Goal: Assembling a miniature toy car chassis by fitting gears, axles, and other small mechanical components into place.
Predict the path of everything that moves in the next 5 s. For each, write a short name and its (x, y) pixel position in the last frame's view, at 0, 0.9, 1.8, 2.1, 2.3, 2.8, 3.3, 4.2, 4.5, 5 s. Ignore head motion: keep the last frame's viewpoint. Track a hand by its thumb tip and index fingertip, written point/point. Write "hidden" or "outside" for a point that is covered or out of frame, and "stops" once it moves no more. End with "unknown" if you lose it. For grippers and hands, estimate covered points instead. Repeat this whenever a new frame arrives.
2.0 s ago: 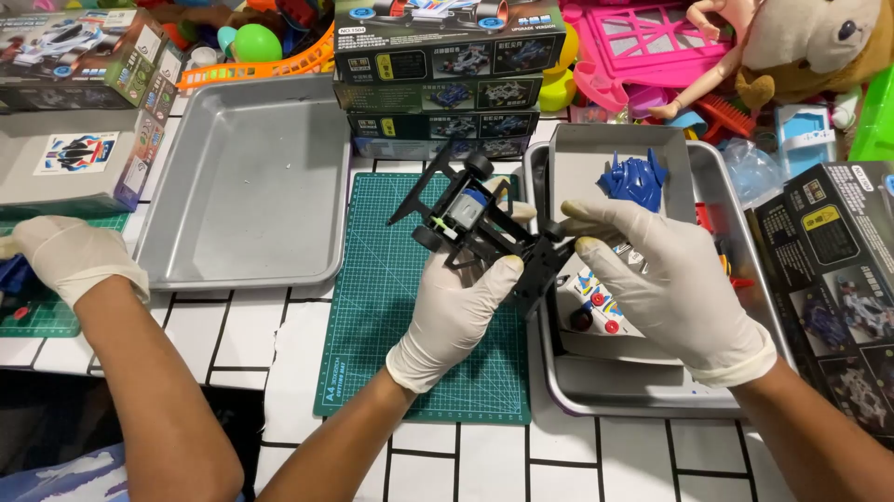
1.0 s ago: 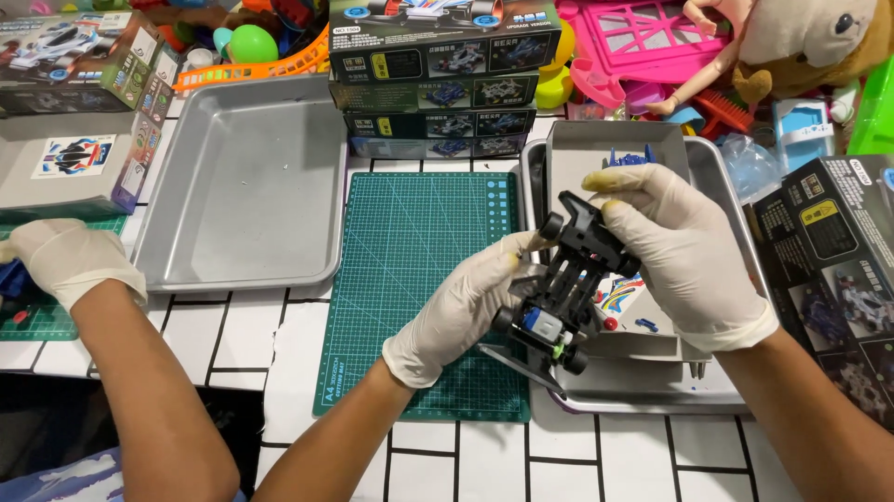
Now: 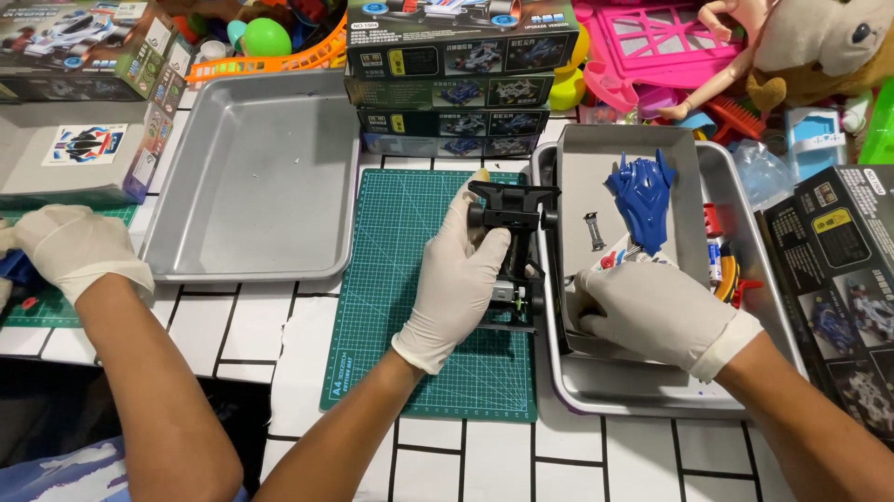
black toy car chassis: (513, 254) (527, 254) (568, 266) (568, 266) (567, 268) (570, 272) (585, 294) (563, 307) (563, 318) (563, 325)
black toy wheel: (584, 289) (568, 225) (600, 224) (600, 224) (600, 229) hidden hidden hidden hidden hidden
black toy wheel: (475, 218) (487, 228) (538, 302) (535, 302) (536, 305) (545, 314) hidden hidden hidden hidden
left hand: (506, 236)/(487, 178) (516, 238)/(501, 186) (566, 289)/(567, 248) (564, 288)/(562, 248) (566, 290)/(560, 249) (570, 293)/(569, 250) (537, 277)/(552, 232) (536, 270)/(556, 245) (539, 279)/(560, 255) (534, 283)/(561, 269)
right hand: (590, 322)/(597, 310) (578, 243)/(578, 210) (595, 243)/(622, 199) (591, 251)/(632, 190) (605, 244)/(619, 210) (606, 248)/(623, 232) (601, 258)/(626, 212) (574, 272)/(579, 242) (579, 278)/(583, 254) (573, 278)/(577, 263)

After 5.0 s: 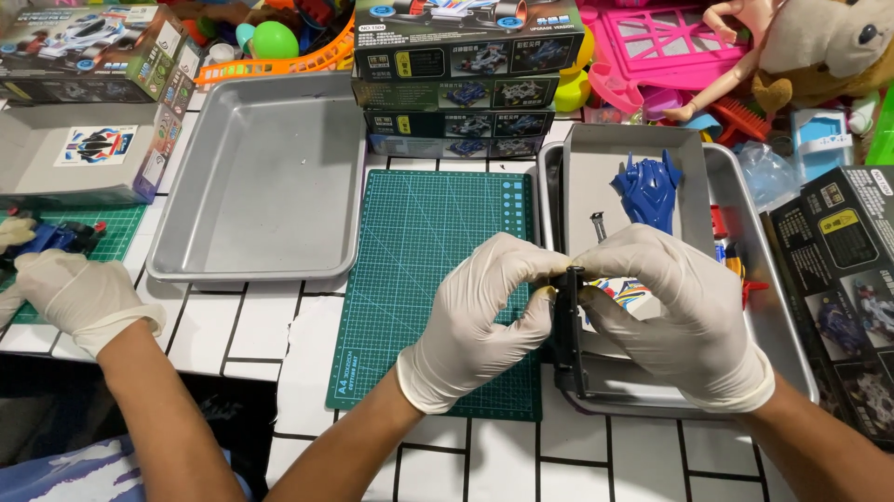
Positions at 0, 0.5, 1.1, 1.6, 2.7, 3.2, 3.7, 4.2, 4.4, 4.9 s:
black toy car chassis: (568, 325) (569, 319) (563, 266) (553, 270) (549, 272) (521, 257) (536, 270) (583, 323) (624, 296) (637, 311)
blue and white AA battery: (721, 252) (721, 252) (721, 252) (721, 252) (721, 252) (721, 252) (724, 247) (728, 241) (730, 290) (759, 295)
black toy wheel: hidden hidden (602, 220) (595, 232) (578, 238) (556, 217) (585, 236) (628, 291) (671, 267) (693, 272)
black toy wheel: hidden hidden (525, 245) (514, 229) (518, 221) (491, 214) (511, 220) (552, 279) (597, 249) (606, 262)
left hand: (540, 282)/(567, 269) (551, 277)/(570, 259) (560, 279)/(572, 250) (553, 266)/(564, 247) (550, 253)/(574, 245) (527, 241)/(550, 235) (531, 229)/(557, 244) (577, 300)/(609, 295) (621, 271)/(643, 270) (614, 274)/(665, 284)
right hand: (579, 278)/(582, 263) (588, 280)/(594, 260) (608, 235)/(615, 209) (600, 235)/(599, 205) (612, 229)/(620, 192) (778, 238)/(765, 234) (728, 242)/(716, 234) (751, 242)/(717, 203) (722, 271)/(720, 254) (744, 273)/(765, 243)

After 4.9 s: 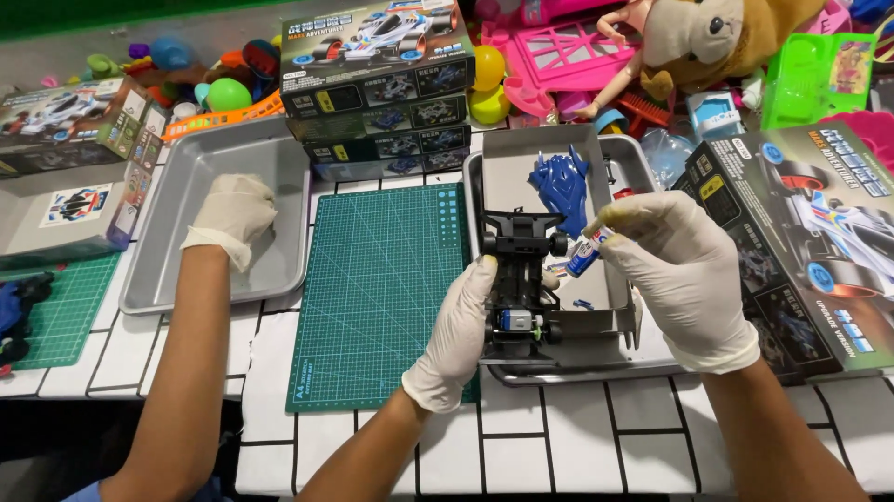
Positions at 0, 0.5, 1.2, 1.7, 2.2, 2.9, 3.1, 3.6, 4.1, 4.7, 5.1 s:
blue and white AA battery: (587, 252) (522, 268) (506, 267) (505, 270) (508, 274) (499, 269) (505, 273) (501, 281) (509, 272) stops
blue and white AA battery: hidden (620, 241) (620, 241) (620, 241) (620, 241) (624, 237) (624, 236) (626, 234) (575, 247) (542, 285) (531, 275)
black toy wheel: (559, 244) (541, 233) (535, 235) (538, 236) (546, 236) (535, 234) (546, 239) (546, 245) (548, 237) (554, 238) (557, 238)
left hand: (490, 253)/(546, 259) (490, 258)/(524, 247) (497, 261)/(526, 248) (505, 263)/(531, 269) (514, 272)/(530, 270) (518, 267)/(515, 239) (524, 274)/(524, 246) (519, 282)/(526, 247) (518, 274)/(525, 241) (524, 277)/(526, 239) (524, 277)/(526, 237)
right hand: (601, 239)/(612, 212) (529, 293)/(539, 278) (522, 297)/(516, 281) (522, 298)/(514, 284) (523, 292)/(520, 283) (639, 244)/(633, 243) (637, 238)/(635, 237) (639, 240)/(629, 221) (590, 244)/(599, 215) (546, 276)/(545, 262) (529, 273)/(519, 256)

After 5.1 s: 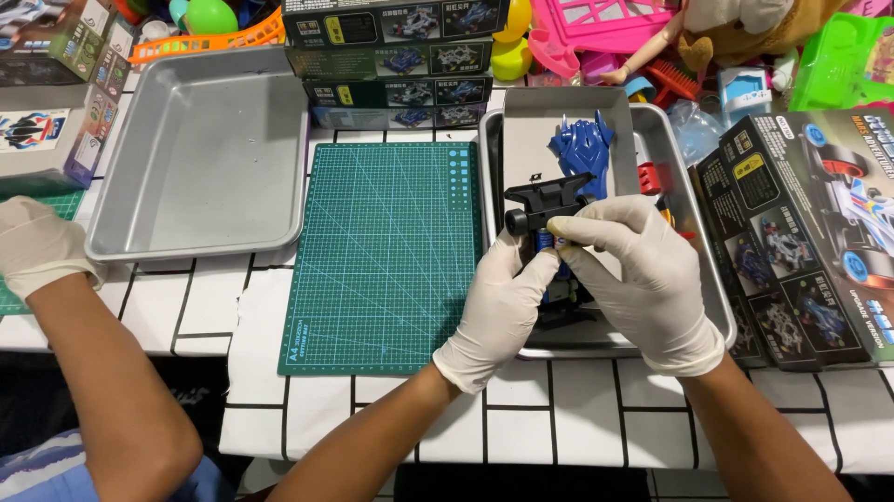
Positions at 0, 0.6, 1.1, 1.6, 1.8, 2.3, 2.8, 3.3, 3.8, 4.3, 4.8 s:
black toy car chassis: (555, 247) (560, 244) (570, 250) (567, 250) (559, 244) (563, 250) (582, 266) (586, 266) (560, 249) (549, 248) (558, 245)
blue and white AA battery: (545, 244) (548, 242) (559, 249) (554, 248) (548, 243) (552, 247) (570, 265) (571, 267) (549, 241) (541, 237) (553, 239)
blue and white AA battery: (563, 244) (566, 240) (577, 246) (574, 246) (566, 242) (570, 246) (587, 266) (590, 268) (566, 245) (559, 244) (569, 241)
black toy wheel: (595, 206) (599, 207) (613, 211) (610, 213) (600, 207) (604, 214) (630, 240) (635, 243) (601, 209) (588, 205) (596, 206)
black toy wheel: (517, 222) (516, 221) (525, 226) (523, 223) (516, 217) (523, 221) (548, 237) (551, 236) (520, 211) (515, 208) (530, 219)
left hand: (556, 245)/(560, 202) (560, 248)/(563, 218) (573, 263)/(581, 227) (572, 261)/(578, 228) (564, 250)/(570, 227) (568, 255)/(575, 232) (581, 276)/(590, 240) (589, 275)/(588, 240) (562, 244)/(563, 210) (549, 236)/(554, 215) (557, 245)/(557, 214)
right hand: (564, 241)/(559, 221) (572, 241)/(632, 173) (577, 249)/(612, 165) (579, 254)/(601, 190) (583, 247)/(605, 181) (597, 234)/(620, 164) (593, 242)/(609, 176) (610, 255)/(605, 186) (627, 212)/(667, 155) (566, 265)/(566, 231) (567, 257)/(579, 222)

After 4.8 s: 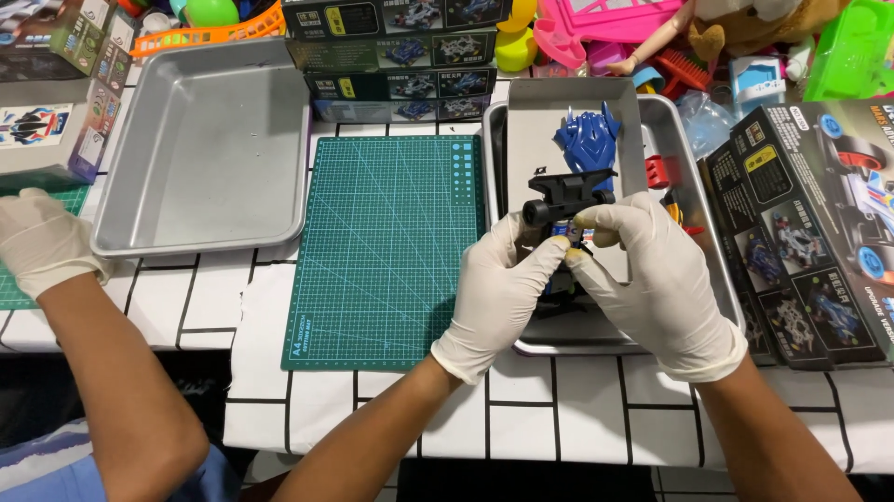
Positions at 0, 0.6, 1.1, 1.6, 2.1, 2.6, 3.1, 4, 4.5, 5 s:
black toy car chassis: (564, 240) (556, 236) (562, 239) (570, 245) (559, 241) (555, 239) (563, 239) (567, 252) (560, 275) (563, 279)
blue and white AA battery: (576, 236) (594, 246) (609, 255) (622, 255) hidden hidden hidden hidden (656, 210) hidden
black toy wheel: (603, 199) (591, 192) (604, 198) (612, 204) (600, 207) (598, 202) (604, 198) (597, 211) (592, 225) (600, 226)
black toy wheel: (535, 213) (517, 202) (535, 213) (543, 219) (524, 205) (521, 204) (524, 208) (517, 235) (517, 244) (520, 248)
left hand: (563, 240)/(563, 208) (537, 221)/(552, 203) (554, 235)/(563, 202) (558, 239)/(569, 219) (539, 226)/(550, 207) (537, 223)/(549, 205) (542, 228)/(549, 203) (549, 235)/(544, 216) (569, 236)/(558, 218) (581, 236)/(573, 216)
right hand: (573, 252)/(585, 216) (657, 226)/(635, 207) (576, 241)/(572, 214) (577, 244)/(599, 236) (669, 204)/(666, 213) (658, 183)/(658, 170) (585, 231)/(587, 208) (587, 231)/(584, 201) (574, 234)/(573, 226) (581, 231)/(583, 231)

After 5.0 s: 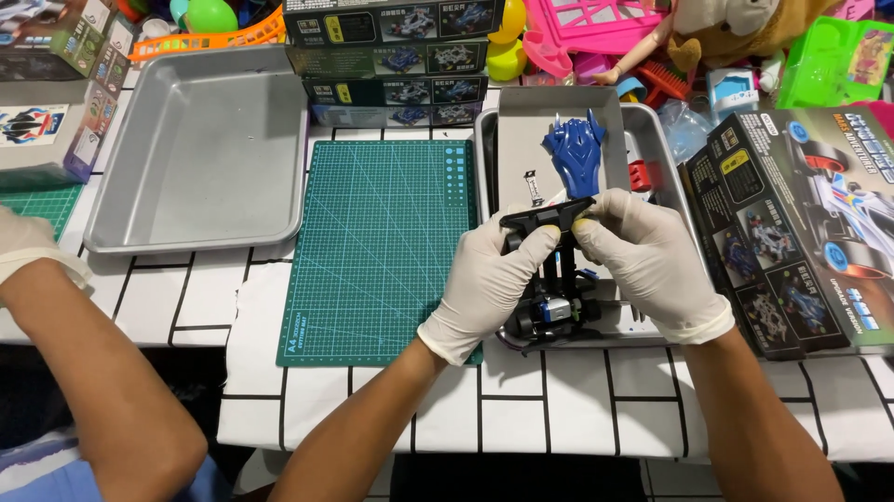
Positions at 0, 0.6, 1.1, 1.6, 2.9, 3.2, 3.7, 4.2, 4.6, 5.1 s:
black toy car chassis: (553, 269) (523, 241) (567, 190) (555, 209) (541, 206) stops
black toy wheel: (588, 220) hidden hidden hidden (535, 221) (536, 227) (541, 223) (543, 225) (550, 208) (543, 205)
black toy wheel: (513, 241) (480, 207) hidden hidden hidden hidden hidden hidden hidden (506, 215)
thin metal axle: hidden (593, 160) hidden hidden hidden hidden (622, 190) hidden hidden hidden
left hand: (570, 228)/(562, 210) (520, 194)/(529, 180) (520, 157)/(518, 159) (501, 187)/(521, 151) (558, 220)/(523, 218) (555, 221)/(523, 233) (560, 225)/(530, 215) (547, 243)/(534, 222) (545, 217)/(537, 213) (536, 218)/(531, 213)
right hand: (570, 225)/(572, 225) (603, 195)/(593, 194) (594, 150)/(594, 160) (569, 184)/(573, 190) (544, 219)/(549, 217) (569, 214)/(568, 229) (607, 200)/(610, 203) (544, 229)/(542, 201) (553, 207)/(554, 191) (552, 203)/(548, 191)

